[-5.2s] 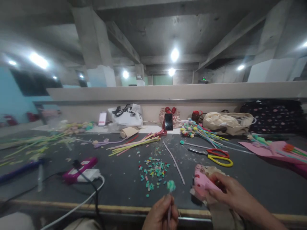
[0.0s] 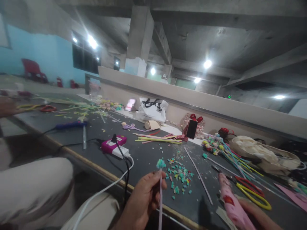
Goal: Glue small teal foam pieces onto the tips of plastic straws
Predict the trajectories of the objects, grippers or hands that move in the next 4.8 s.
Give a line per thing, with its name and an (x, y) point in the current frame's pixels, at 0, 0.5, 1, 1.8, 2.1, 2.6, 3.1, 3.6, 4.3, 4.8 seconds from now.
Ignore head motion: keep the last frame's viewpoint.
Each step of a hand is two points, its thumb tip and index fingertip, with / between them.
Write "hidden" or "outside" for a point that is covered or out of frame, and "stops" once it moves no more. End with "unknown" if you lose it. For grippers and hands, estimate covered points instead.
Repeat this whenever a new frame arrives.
pale pink straw with teal foam tip: (161, 185) (162, 189) (166, 190) (169, 190) (169, 188) (170, 188) (171, 187) (176, 190) (179, 195) (178, 197)
pink hot glue gun: hidden (236, 208) (248, 216) stops
small teal foam piece: hidden hidden hidden hidden (181, 166) (186, 158) (189, 162) (179, 177) (182, 182) (179, 181)
left hand: (162, 173)/(165, 177) (163, 176)/(165, 179) (168, 179)/(170, 185) (172, 180)/(173, 187) (172, 180)/(172, 186) (173, 179)/(173, 184) (175, 179)/(174, 185) (179, 180)/(178, 185) (180, 180)/(181, 189) (178, 181)/(178, 190)

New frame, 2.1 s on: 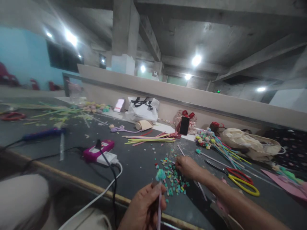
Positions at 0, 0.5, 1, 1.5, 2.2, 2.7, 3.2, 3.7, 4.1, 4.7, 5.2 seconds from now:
pale pink straw with teal foam tip: (160, 194) (161, 193) (162, 193) (168, 195) (172, 200) (170, 202) (171, 202) (172, 205) (168, 202) (169, 203) (169, 208)
small teal foam piece: (175, 165) (178, 157) (182, 161) (171, 179) (174, 185) (171, 184) (174, 185) (174, 188) (173, 180) (182, 183) hidden
left hand: (162, 185)/(163, 190) (164, 183)/(165, 188) (166, 184)/(166, 189) (171, 183)/(170, 189) (172, 182)/(174, 192) (170, 184)/(170, 194) (171, 186)/(172, 198) (173, 189)/(174, 201) (171, 186)/(171, 198) (171, 188)/(174, 200) (171, 191)/(173, 201)
right hand: (176, 167)/(176, 165) (184, 161)/(178, 160) (187, 165)/(182, 166) (172, 181)/(174, 184) (176, 188)/(173, 190) (174, 191)/(170, 193) (174, 189)/(174, 197) (176, 193)/(177, 199) (175, 186)/(171, 185) (185, 185)/(183, 189) (176, 186)/(175, 191)

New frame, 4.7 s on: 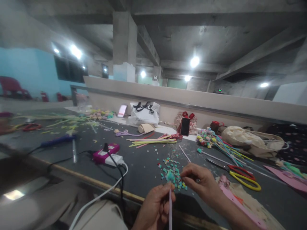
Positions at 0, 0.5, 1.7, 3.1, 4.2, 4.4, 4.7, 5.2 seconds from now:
pale pink straw with teal foam tip: (170, 195) (170, 199) (167, 202) (170, 191) (171, 189) (171, 189) (169, 188) (160, 184)
left hand: (172, 183)/(175, 193) (172, 185)/(174, 194) (170, 185)/(171, 201) (172, 189)/(171, 199) (175, 188)/(172, 201) (175, 189)/(172, 201) (169, 186)/(169, 195) (160, 182)/(164, 180)
right hand: (184, 179)/(182, 183) (175, 179)/(174, 184) (171, 180)/(173, 184) (175, 190)/(170, 176) (171, 191)/(167, 179) (172, 191)/(166, 180) (171, 191)/(167, 172) unknown

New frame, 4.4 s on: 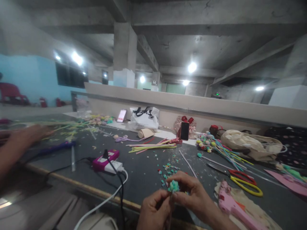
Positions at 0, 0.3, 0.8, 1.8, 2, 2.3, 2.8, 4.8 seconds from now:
pale pink straw with teal foam tip: (173, 195) (170, 195) (161, 191) (159, 191) (163, 192) (165, 194) (169, 195) (169, 191)
left hand: (176, 196)/(174, 209) (170, 193)/(171, 202) (161, 189)/(166, 187) (159, 186)/(158, 192) (165, 190)/(164, 196) (166, 193)/(167, 202) (172, 197)/(173, 208) (166, 198)/(168, 188)
right hand: (173, 198)/(167, 186) (172, 198)/(167, 178) unknown

